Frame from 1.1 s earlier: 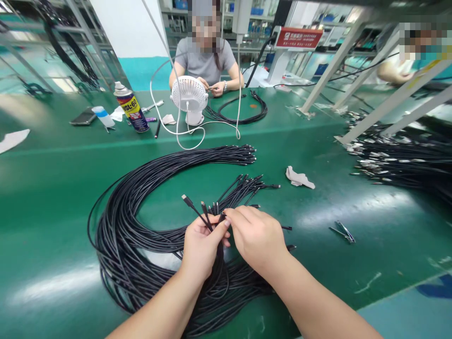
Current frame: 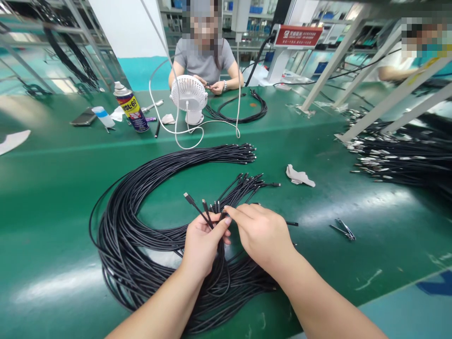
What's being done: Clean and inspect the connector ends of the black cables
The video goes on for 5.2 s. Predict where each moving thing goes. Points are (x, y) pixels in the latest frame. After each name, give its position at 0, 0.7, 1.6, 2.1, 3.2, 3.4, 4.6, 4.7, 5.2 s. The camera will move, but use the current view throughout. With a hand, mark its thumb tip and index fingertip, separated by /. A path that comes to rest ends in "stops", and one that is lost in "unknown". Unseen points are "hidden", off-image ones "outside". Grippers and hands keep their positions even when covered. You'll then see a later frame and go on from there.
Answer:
thin black scraper tool: (260, 218) (260, 220) (259, 220) (261, 219) (260, 219) (260, 219) (258, 217) (248, 214) (256, 214)

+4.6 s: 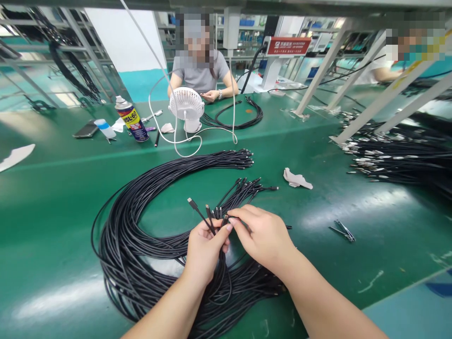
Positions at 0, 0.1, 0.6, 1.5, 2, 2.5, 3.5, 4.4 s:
thin black scraper tool: (257, 221) (247, 219) (254, 219) (249, 215) (249, 219) (251, 219) (252, 219) (261, 226)
right hand: (236, 218)/(227, 217) (234, 218)/(228, 218) (235, 217)/(230, 220) (238, 213)/(233, 216) (234, 217)/(229, 221) (235, 218)/(232, 223) (236, 218)/(233, 223) (237, 226)/(230, 227)

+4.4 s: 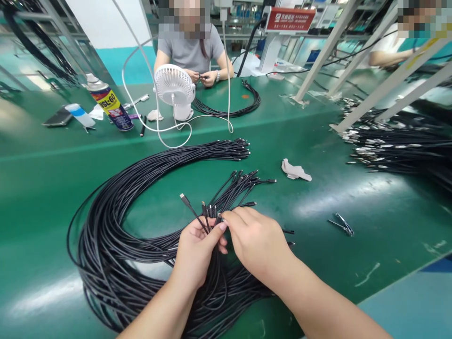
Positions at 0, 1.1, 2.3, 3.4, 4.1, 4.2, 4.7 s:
thin black scraper tool: (257, 224) (260, 225) (249, 217) (250, 214) (252, 209) (253, 212) (245, 216)
left hand: (228, 223)/(220, 225) (228, 224)/(219, 225) (232, 228)/(223, 227) (233, 227)/(223, 226) (231, 226)/(224, 227) (228, 222)/(228, 229) (219, 218)/(228, 228)
right hand: (231, 224)/(224, 225) (234, 224)/(223, 215) (237, 214)/(234, 219) (238, 214)/(239, 222) (238, 207)/(237, 211) (239, 206)/(244, 221) (234, 216)/(226, 210)

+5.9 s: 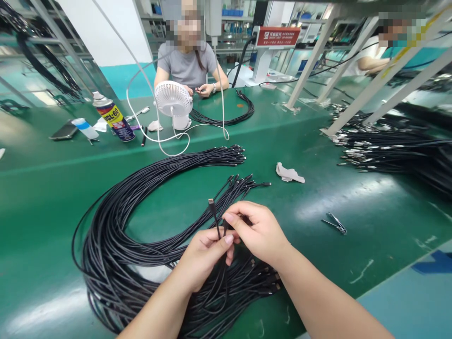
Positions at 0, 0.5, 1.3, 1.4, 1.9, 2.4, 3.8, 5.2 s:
thin black scraper tool: (246, 219) (240, 211) (254, 219) (255, 219) (257, 219) (259, 218) (259, 218) hidden
left hand: (235, 235)/(235, 253) (221, 222)/(231, 225) (226, 225)/(233, 235) (227, 224)/(232, 242) (229, 224)/(228, 246) (229, 223)/(228, 242) (227, 221)/(235, 228) (229, 228)/(235, 235)
right hand: (226, 217)/(226, 224) (232, 214)/(224, 205) (232, 220)/(222, 220) (231, 219)/(222, 219) (232, 219)/(222, 217) (234, 218)/(223, 215) (238, 215)/(225, 213) (229, 220)/(231, 230)

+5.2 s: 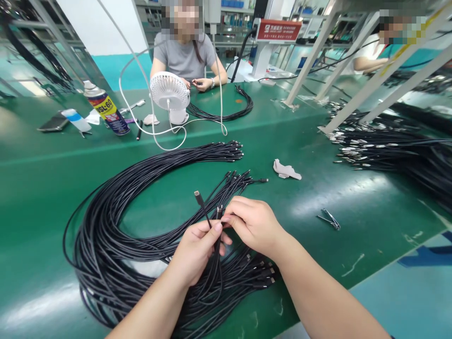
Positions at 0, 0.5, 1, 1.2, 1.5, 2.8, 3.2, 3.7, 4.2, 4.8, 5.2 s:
thin black scraper tool: hidden (235, 213) (248, 216) (237, 216) (251, 218) (255, 216) (256, 213) (236, 214) stops
left hand: (225, 223)/(231, 230) (218, 216)/(225, 222) (218, 216)/(223, 223) (220, 218)/(227, 225) (217, 216)/(224, 221) (221, 216)/(227, 219) (221, 217)/(227, 220) (222, 217)/(228, 223) (221, 217)/(228, 225) (224, 218)/(229, 225) (222, 218)/(230, 221)
right hand: (225, 215)/(226, 225) (232, 212)/(227, 213) (229, 214)/(220, 218) (226, 212)/(218, 216) (230, 216)/(222, 219) (230, 216)/(219, 213) (232, 215)/(219, 210) (225, 215)/(220, 213) (233, 207)/(227, 209) (227, 213)/(221, 218) (224, 211)/(221, 215)

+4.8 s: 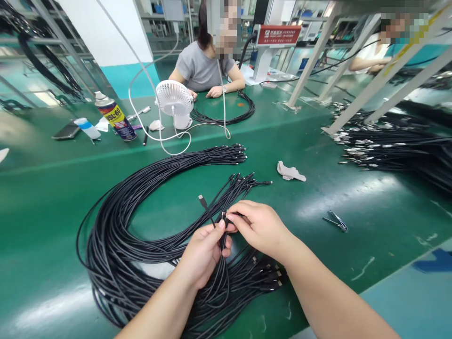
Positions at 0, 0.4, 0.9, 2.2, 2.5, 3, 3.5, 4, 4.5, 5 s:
bunch of black USB cables: (222, 256) (223, 257) (222, 254) (216, 251) (214, 249) (212, 249) (211, 248) (211, 248) (211, 247) (207, 250)
left hand: (229, 220)/(235, 228) (228, 221)/(236, 223) (219, 217)/(228, 222) (201, 210)/(219, 218) (198, 206)/(215, 213) (193, 207)/(207, 211) (191, 206)/(204, 211) (192, 207)/(204, 212) (193, 205)/(204, 208) (198, 207)/(209, 213)
right hand: (232, 215)/(227, 220) (229, 213)/(226, 217) (233, 206)/(234, 214) (230, 248)/(226, 256) (226, 255)/(222, 257) (223, 251)/(220, 255) (222, 254)/(218, 261) (222, 244)/(217, 253) (226, 259)/(225, 269) (234, 270)/(234, 278)

